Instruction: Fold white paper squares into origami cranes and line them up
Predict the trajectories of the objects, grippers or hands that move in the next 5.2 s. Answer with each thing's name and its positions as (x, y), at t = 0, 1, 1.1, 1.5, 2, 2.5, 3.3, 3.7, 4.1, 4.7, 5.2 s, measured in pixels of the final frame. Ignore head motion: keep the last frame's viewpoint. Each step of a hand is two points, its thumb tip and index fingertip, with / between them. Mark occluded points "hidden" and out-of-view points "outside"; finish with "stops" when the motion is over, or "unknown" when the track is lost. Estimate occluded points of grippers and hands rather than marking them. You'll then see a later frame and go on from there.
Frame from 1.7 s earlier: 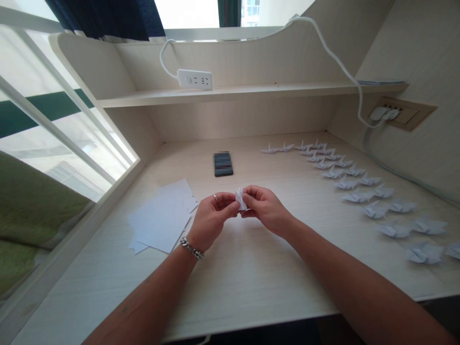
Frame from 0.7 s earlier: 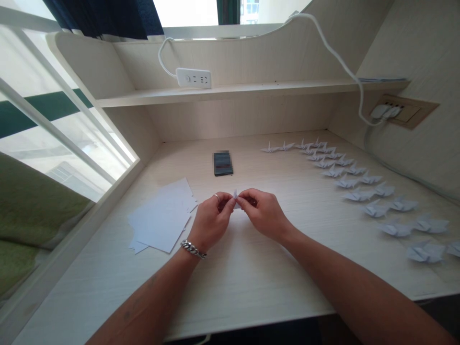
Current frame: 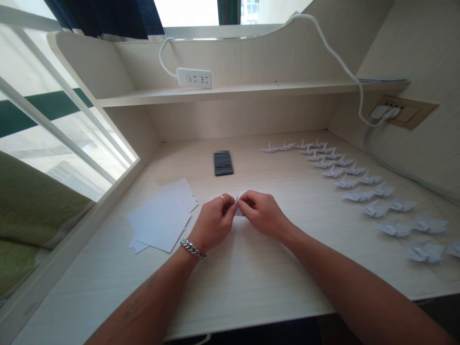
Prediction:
white origami crane: (238, 206) (238, 203) (238, 203) (241, 197) (238, 201) (235, 203) (231, 199) (235, 198) (236, 207) (236, 203) (233, 200)
left hand: (236, 205)/(236, 212) (236, 205)/(236, 208) (237, 205)/(237, 207) (243, 209)/(251, 201) (238, 198)/(236, 202) (240, 199)/(236, 202) (232, 196)/(232, 194) (234, 198)/(233, 194) (238, 201)/(234, 199) (239, 202)/(233, 196) (237, 199)/(229, 192)
right hand: (241, 203)/(240, 209) (240, 204)/(240, 211) (240, 203)/(239, 211) (240, 193)/(242, 197) (238, 198)/(237, 201) (235, 208)/(236, 210) (235, 202)/(233, 204) (238, 200)/(236, 195) (239, 206)/(239, 205) (243, 201)/(237, 207) (241, 202)/(235, 206)

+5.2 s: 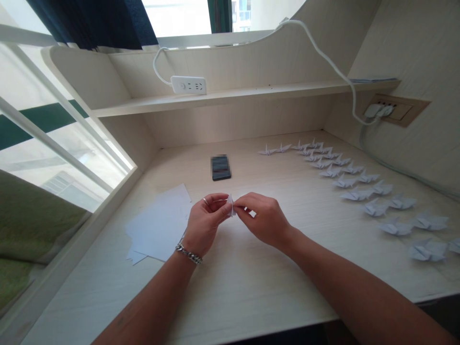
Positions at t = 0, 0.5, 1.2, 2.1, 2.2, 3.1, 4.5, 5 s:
left hand: (235, 205)/(227, 198) (232, 203)/(220, 196) (235, 203)/(219, 199) (233, 207)/(225, 204) (234, 209)/(229, 206) (237, 205)/(237, 208) (234, 207)/(231, 211) (234, 210)/(233, 217)
right hand: (239, 207)/(233, 212) (236, 206)/(234, 210) (235, 206)/(235, 209) (235, 202)/(234, 209) (234, 202)/(235, 210) (237, 205)/(235, 210) (237, 208)/(239, 218) (239, 211)/(241, 219)

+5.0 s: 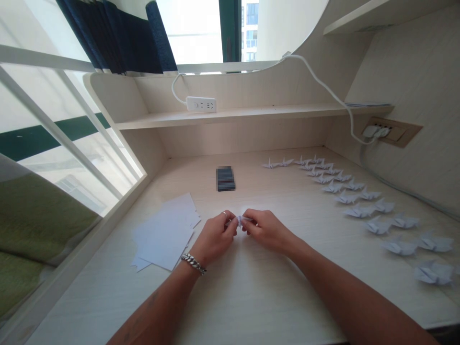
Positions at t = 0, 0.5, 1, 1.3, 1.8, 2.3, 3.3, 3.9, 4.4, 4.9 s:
white origami crane: (240, 220) (242, 215) (242, 219) (242, 218) (242, 212) (242, 212) (246, 206) stops
left hand: (239, 220)/(238, 227) (239, 214)/(234, 225) (241, 214)/(238, 229) (242, 215)/(237, 227) (236, 211)/(235, 222) (234, 209)/(233, 220) (229, 206)/(225, 213) (231, 207)/(228, 216) (232, 205)/(232, 221) (234, 208)/(232, 218)
right hand: (244, 221)/(245, 230) (245, 214)/(247, 222) (244, 216)/(248, 225) (246, 214)/(250, 223) (249, 207)/(253, 219) (250, 206)/(252, 218) (254, 199)/(257, 207) (251, 203)/(257, 212) stops

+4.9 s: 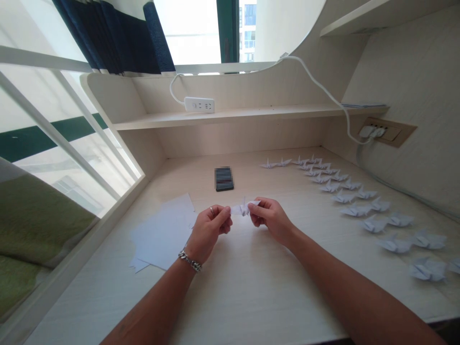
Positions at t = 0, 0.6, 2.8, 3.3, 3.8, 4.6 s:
white origami crane: (243, 208) (237, 204) (286, 165) (286, 166) (287, 165) (291, 169)
right hand: (248, 205)/(253, 215) (249, 202)/(253, 205) (291, 168)/(290, 169) (291, 168)/(290, 169) (291, 171)/(290, 170) (252, 221)/(250, 222)

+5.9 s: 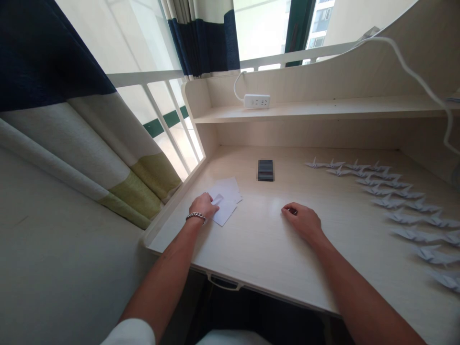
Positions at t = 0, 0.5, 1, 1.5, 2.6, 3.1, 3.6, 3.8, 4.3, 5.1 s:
white paper square: (221, 207) (266, 221) (280, 217) (283, 222) (283, 227) stops
left hand: (218, 208)/(213, 202) (261, 206)/(259, 212) (268, 206)/(264, 203) (271, 212)/(269, 208) (275, 228)/(279, 228) (274, 214)/(270, 214) stops
right hand: (286, 210)/(284, 211) (279, 209)/(276, 213) (293, 212)/(293, 215) (296, 206)/(296, 209) (298, 232)/(292, 230) (296, 221)/(296, 221) (296, 221)/(301, 222) (296, 221)/(302, 225) stops

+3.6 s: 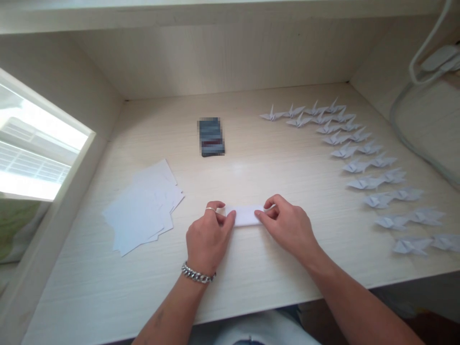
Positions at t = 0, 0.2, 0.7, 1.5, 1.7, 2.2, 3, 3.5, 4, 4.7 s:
left hand: (231, 213)/(223, 208) (232, 213)/(223, 208) (232, 212)/(223, 211) (232, 211)/(223, 211) (232, 211)/(223, 211) (231, 211)/(224, 213) (231, 211)/(224, 214) stops
right hand: (260, 212)/(266, 211) (260, 212)/(267, 215) (260, 212)/(268, 215) (261, 211)/(268, 215) (261, 212)/(268, 216) (260, 211)/(268, 215) (261, 211)/(268, 215) (262, 211)/(268, 214) (261, 211)/(267, 214) (247, 232)/(240, 220)

